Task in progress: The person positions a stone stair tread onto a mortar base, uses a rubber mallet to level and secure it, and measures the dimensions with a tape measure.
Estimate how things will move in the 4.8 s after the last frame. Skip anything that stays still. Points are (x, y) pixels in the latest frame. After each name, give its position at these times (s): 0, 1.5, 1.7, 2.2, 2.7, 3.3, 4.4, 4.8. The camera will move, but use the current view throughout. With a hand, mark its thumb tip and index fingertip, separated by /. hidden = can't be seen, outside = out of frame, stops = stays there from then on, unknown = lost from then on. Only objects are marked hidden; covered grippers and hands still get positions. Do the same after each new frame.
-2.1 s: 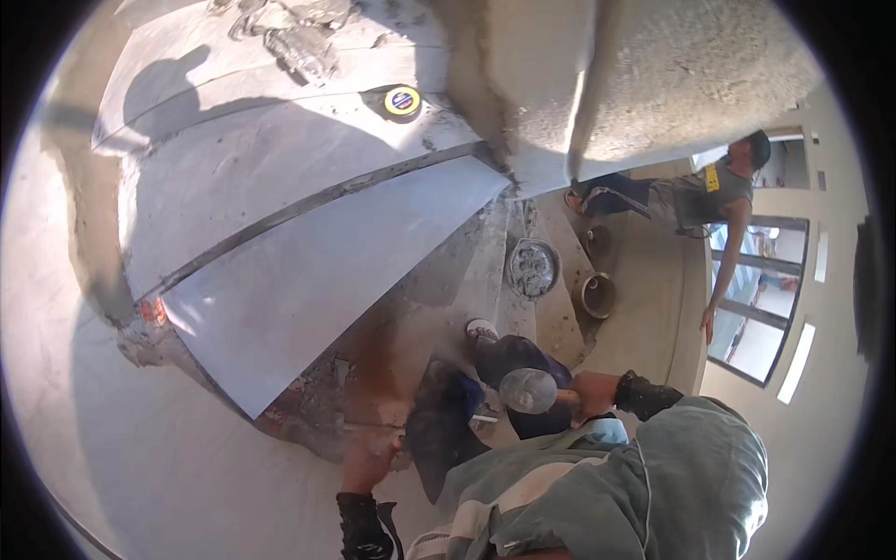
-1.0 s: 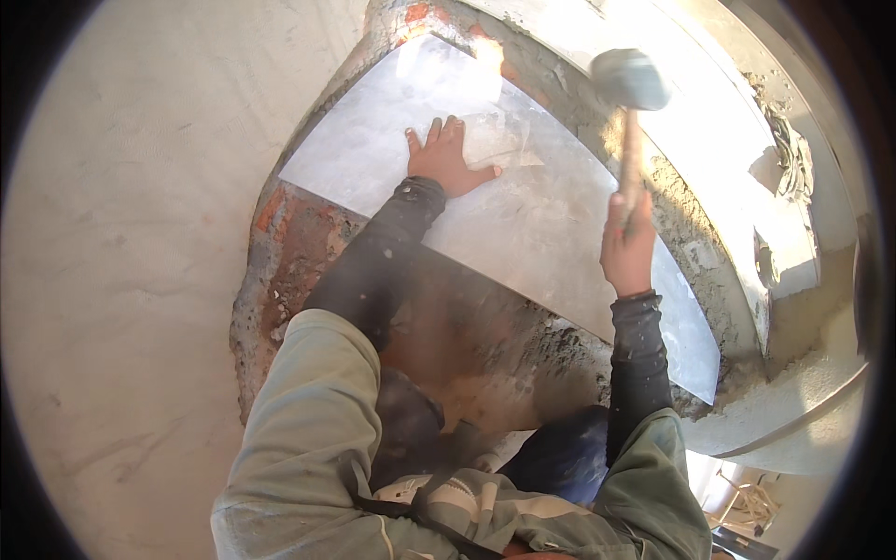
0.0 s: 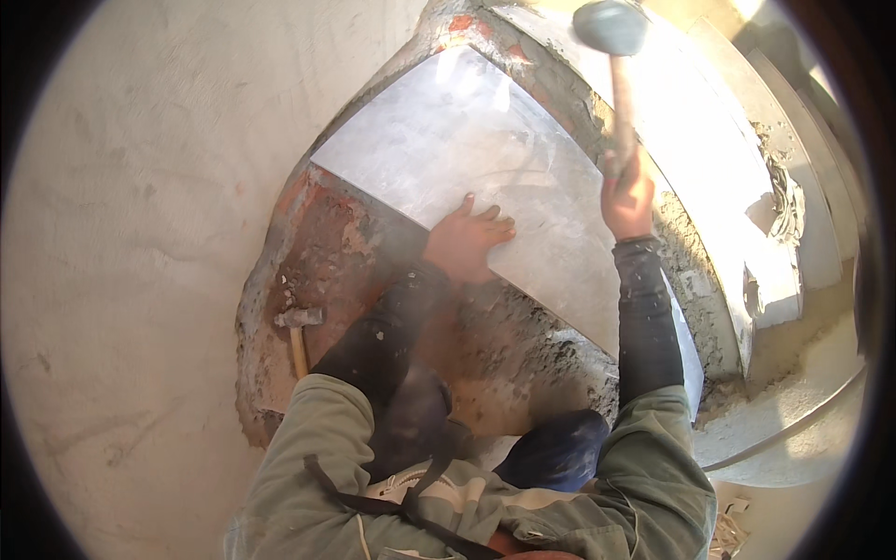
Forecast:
rubber mallet with wooden handle: (616, 50) (610, 115) (744, 151) (703, 237) (698, 234) (840, 305) (577, 94) (567, 47)
left hand: (497, 276)/(509, 232) (496, 273)/(521, 225) (509, 283)/(538, 240) (518, 268)/(565, 243) (510, 275)/(565, 246) (489, 235)/(413, 232) (492, 220)/(431, 225) (476, 218)/(417, 226)
right hand: (608, 153)/(619, 154) (613, 190)/(623, 203) (721, 208)/(708, 221) (673, 302)/(679, 310) (666, 318)/(673, 324) (796, 284)/(766, 282) (591, 162)/(602, 164) (567, 123)/(586, 134)

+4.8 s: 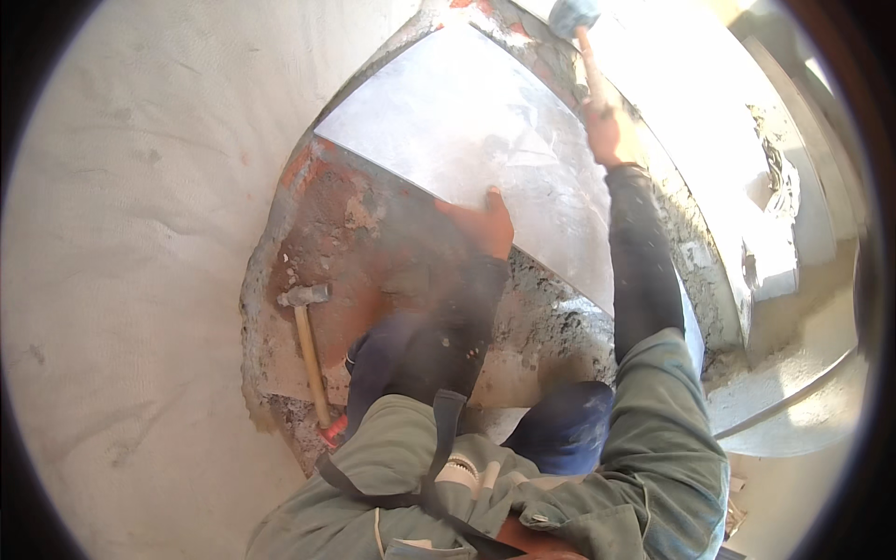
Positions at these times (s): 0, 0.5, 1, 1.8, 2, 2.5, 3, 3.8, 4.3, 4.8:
rubber mallet with wooden handle: (580, 31) (619, 29) (560, 35) (540, 356) (523, 335) (526, 342) stops
yellow and black tape measure: (750, 263) (750, 263) (750, 263) (750, 263) (750, 263) (747, 264) (739, 250) (588, 374) (744, 373) hidden
left hand: (491, 191)/(431, 199) (501, 190)/(442, 195) (491, 191)/(432, 197) (566, 289)/(576, 228) (558, 302)/(597, 240) (579, 295)/(597, 229) (550, 189)/(519, 190) (615, 371)/(610, 355) (615, 293)/(615, 253) (554, 275)/(560, 220)
right hand: (580, 103)/(597, 115) (592, 88)/(597, 103) (565, 111)/(578, 114) (576, 410)/(588, 400) (560, 379)/(568, 371) (754, 280)/(761, 277) (740, 256)/(753, 251) (582, 395)/(613, 369) (742, 390)/(756, 358) (779, 340)/(784, 328)

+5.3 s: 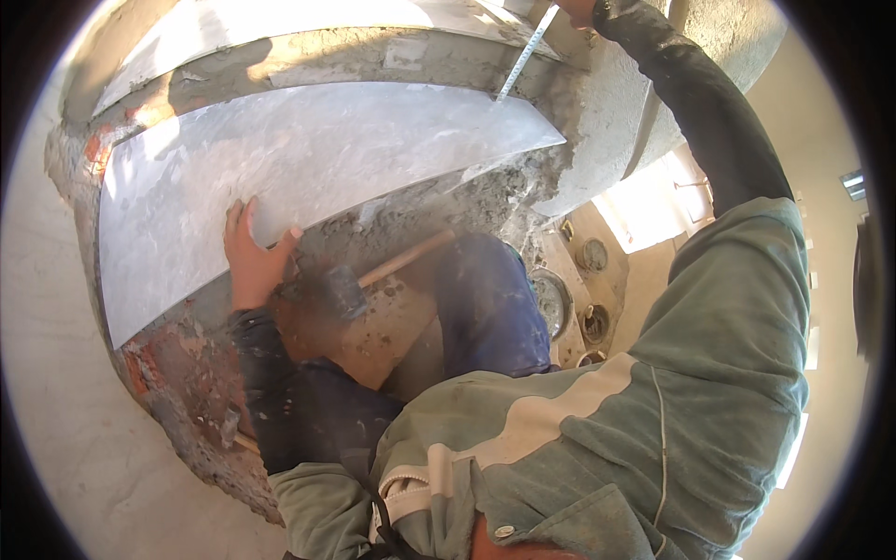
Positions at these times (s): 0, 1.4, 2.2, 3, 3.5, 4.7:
rubber mallet with wooden handle: (363, 283) (363, 283) (363, 283) (363, 283) (363, 283) (507, 100)
yellow and black tape measure: hidden hidden hidden (348, 150) hidden (388, 312)
left hand: (295, 231)/(252, 200) (185, 170)/(148, 166) unknown
right hand: (573, 18)/(566, 3) (101, 69)/(91, 75) (83, 86)/(85, 82) (359, 180)/(301, 98) (372, 318)/(362, 296) (523, 143)/(534, 155)

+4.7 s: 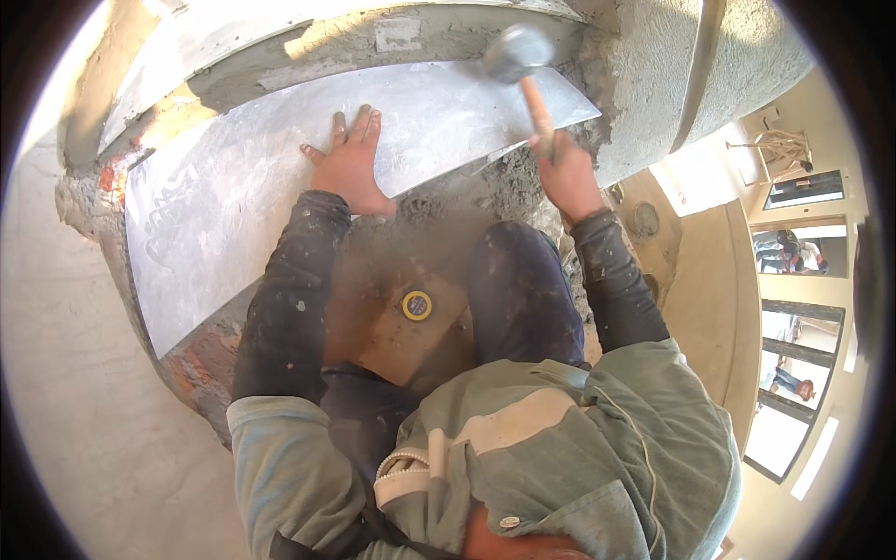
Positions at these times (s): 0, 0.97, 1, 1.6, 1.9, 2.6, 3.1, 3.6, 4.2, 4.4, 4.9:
rubber mallet with wooden handle: (525, 76) (441, 81) (452, 52) outside outside (324, 57) outside (209, 90) hidden hidden (132, 53)
right hand: (547, 128)/(564, 139) (511, 145)/(532, 137) (507, 150)/(529, 139) (520, 88)/(540, 78) (498, 92)/(522, 83) (398, 114)/(413, 103) (277, 60)/(290, 46) (270, 109)/(288, 94) (69, 121)/(110, 110) (150, 106)/(180, 84) (181, 121)/(188, 103)

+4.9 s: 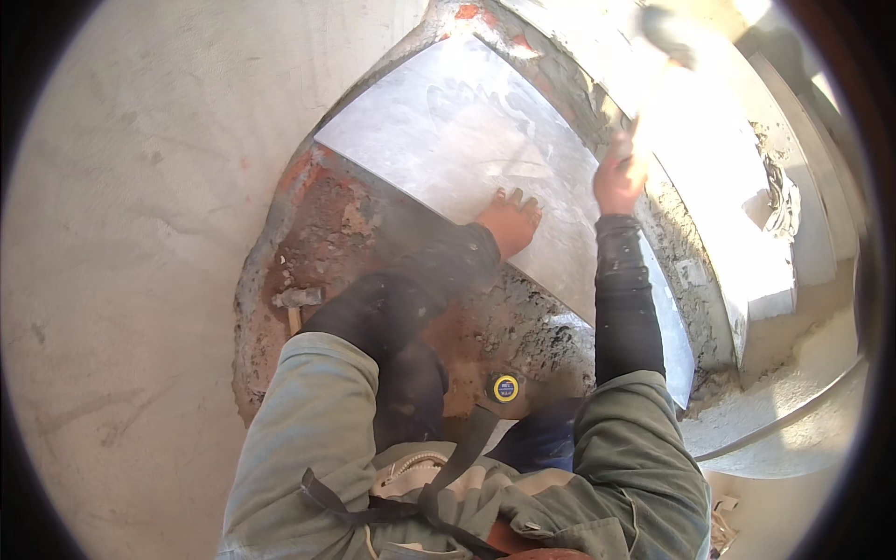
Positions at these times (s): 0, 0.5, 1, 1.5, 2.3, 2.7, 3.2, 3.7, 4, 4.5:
rubber mallet with wooden handle: (658, 59) (565, 92) (664, 112) (774, 304) (652, 243) (716, 273) (670, 262) (507, 360) (557, 355) (557, 355)
left hand: (494, 246)/(537, 209) (494, 249)/(537, 207) (478, 241)/(527, 196) (476, 234)/(525, 199) (476, 227)/(524, 199) (523, 269)/(579, 239) (526, 272)/(589, 244) (543, 298)/(563, 263) (514, 378)/(542, 348) (502, 373)/(508, 350)
right hand: (614, 131)/(619, 126) (577, 154)/(592, 151) (650, 169)/(657, 178) (713, 323)/(718, 327) (636, 340)/(648, 337) (676, 368)/(682, 370) (658, 347)/(658, 353) (558, 405)/(563, 389) (515, 381)/(523, 360) (489, 403)/(506, 374)

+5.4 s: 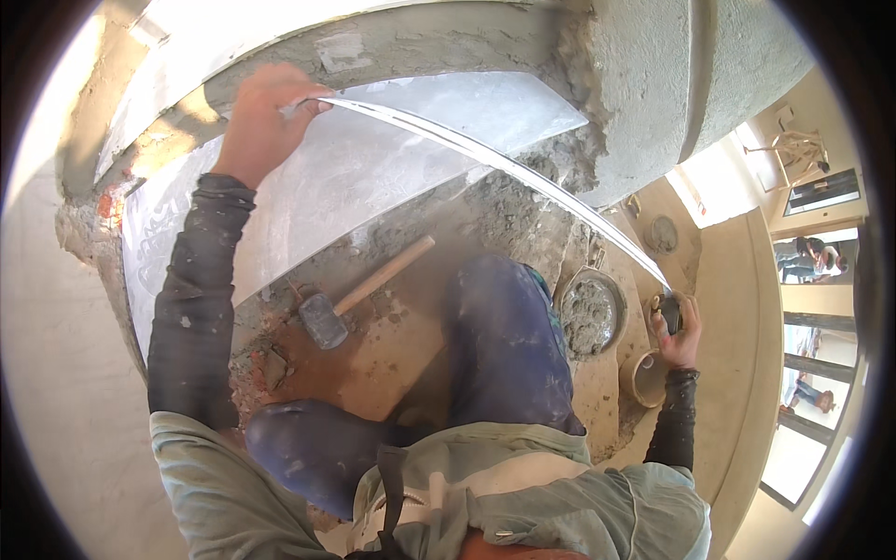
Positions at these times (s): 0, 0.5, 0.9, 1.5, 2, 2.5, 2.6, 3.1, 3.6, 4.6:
yellow and black tape measure: (669, 311) (651, 233) (652, 230) (649, 228) (646, 229) (646, 227) (646, 227) (646, 226) (646, 223) (655, 277)
left hand: (330, 100)/(325, 92) (515, 88)/(497, 82) (525, 78)/(507, 77) (521, 71)/(504, 71) (521, 68)/(504, 71) (522, 67)/(505, 68) (523, 66)/(506, 69) (521, 69)/(501, 72) (521, 67)/(498, 70) (546, 188)/(537, 183)
right hand: (658, 316)/(675, 289) (631, 227)/(659, 203) (636, 224)/(664, 202) (633, 223)/(661, 202) (628, 226)/(653, 207) (629, 222)/(654, 207) (629, 224)/(653, 208) (629, 223)/(654, 206) (630, 220)/(657, 203) (639, 277)/(664, 258)

